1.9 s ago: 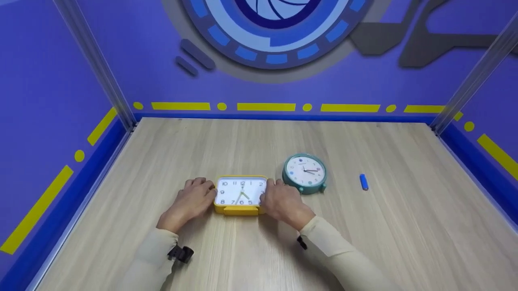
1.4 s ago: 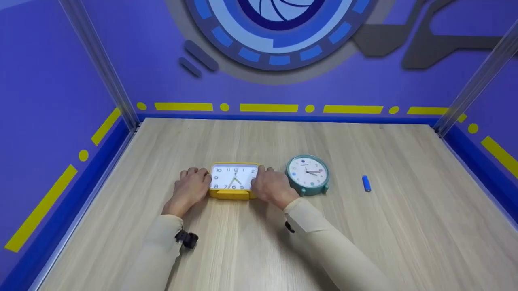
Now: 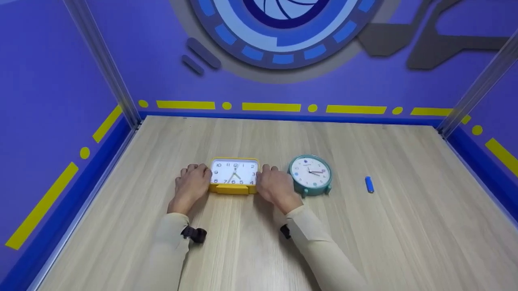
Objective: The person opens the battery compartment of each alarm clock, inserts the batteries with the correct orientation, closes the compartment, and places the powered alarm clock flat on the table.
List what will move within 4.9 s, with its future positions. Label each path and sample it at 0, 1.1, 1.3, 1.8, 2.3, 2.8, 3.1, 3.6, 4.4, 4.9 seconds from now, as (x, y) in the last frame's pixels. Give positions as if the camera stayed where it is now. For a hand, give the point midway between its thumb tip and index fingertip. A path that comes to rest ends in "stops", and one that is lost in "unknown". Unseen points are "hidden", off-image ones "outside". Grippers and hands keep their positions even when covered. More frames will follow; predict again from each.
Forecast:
teal round alarm clock: (310, 175) (310, 175) (310, 175) (310, 175) (310, 175) (310, 175) (310, 174) (310, 176) (309, 181) (310, 190)
left hand: (211, 171) (224, 164) (237, 162) (268, 163) (297, 166) (299, 168) (297, 172) (294, 174) (291, 178) (292, 184)
right hand: (265, 176) (269, 171) (276, 170) (307, 168) (324, 166) (333, 167) (334, 170) (333, 172) (332, 179) (334, 189)

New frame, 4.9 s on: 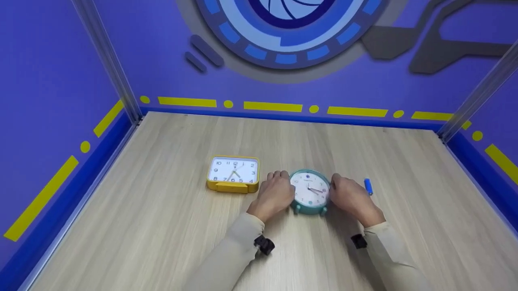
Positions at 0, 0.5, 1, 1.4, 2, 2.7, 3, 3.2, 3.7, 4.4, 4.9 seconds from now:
teal round alarm clock: (309, 191) (309, 202) (307, 205) (307, 205) (307, 204) (311, 201) (311, 201) (311, 200) (312, 197) stops
left hand: (292, 184) (290, 194) (287, 198) (287, 199) (285, 202) (299, 197) (299, 199) (299, 199) (300, 195) (298, 189) (297, 198)
right hand: (333, 191) (334, 201) (330, 203) (329, 201) (329, 200) (333, 196) (327, 197) (325, 205) (321, 210) (327, 197) (329, 190)

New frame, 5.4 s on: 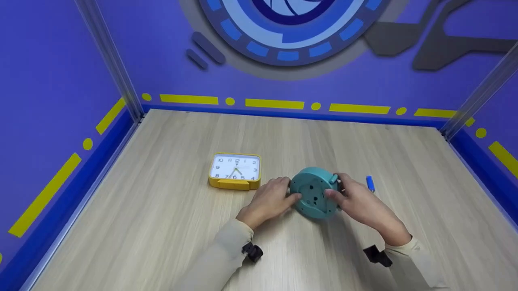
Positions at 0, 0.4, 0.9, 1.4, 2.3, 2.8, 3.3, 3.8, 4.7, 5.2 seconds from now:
teal round alarm clock: (315, 192) (315, 193) (315, 193) (317, 197) (316, 206) (316, 207) (316, 208) (312, 208) stops
teal battery cover: (323, 198) (323, 197) (322, 197) (323, 200) (323, 209) (321, 210) (320, 213) (312, 212) (308, 212) (307, 213)
left hand: (299, 193) (297, 194) (298, 196) (300, 194) (300, 201) (298, 207) (298, 211) (296, 204) (295, 199) (296, 199)
right hand: (331, 186) (330, 183) (333, 187) (335, 186) (341, 202) (336, 200) (331, 196) (327, 200) (315, 214) (315, 215)

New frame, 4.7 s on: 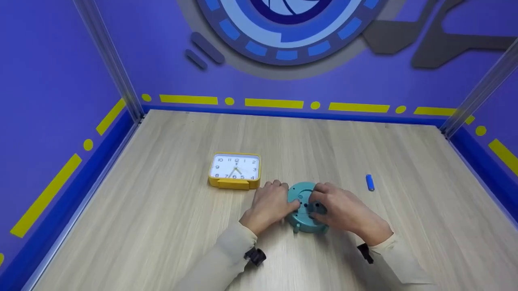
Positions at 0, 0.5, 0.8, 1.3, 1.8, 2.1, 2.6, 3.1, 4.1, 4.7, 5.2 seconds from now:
teal battery cover: (308, 211) (307, 212) (307, 211) (308, 210) (307, 210) (308, 211) (308, 210) (309, 208) (335, 194) stops
right hand: (314, 213) (315, 214) (315, 215) (316, 214) (312, 216) (311, 216) (312, 216) (314, 212) (334, 196) (343, 195) (342, 197)

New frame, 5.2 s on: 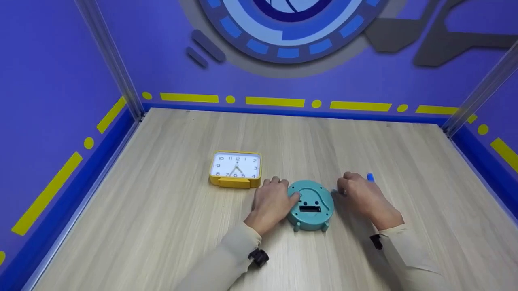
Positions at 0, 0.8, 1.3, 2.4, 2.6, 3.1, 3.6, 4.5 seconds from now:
right hand: (344, 196) (343, 198) (344, 194) (373, 177) (373, 177) (373, 181) (372, 186) (370, 189)

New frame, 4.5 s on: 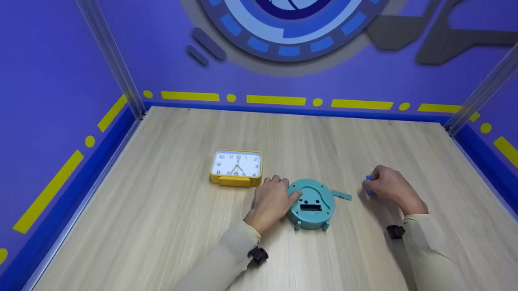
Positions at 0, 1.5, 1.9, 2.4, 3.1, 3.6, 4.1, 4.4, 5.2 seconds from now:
blue battery: (368, 185) (364, 185) (355, 183) (340, 189) (331, 197) (322, 202) (317, 205) (314, 206) (310, 207)
right hand: (371, 187) (368, 188) (357, 187) (342, 194) (332, 202) (325, 207) (320, 208) (319, 209) (315, 209)

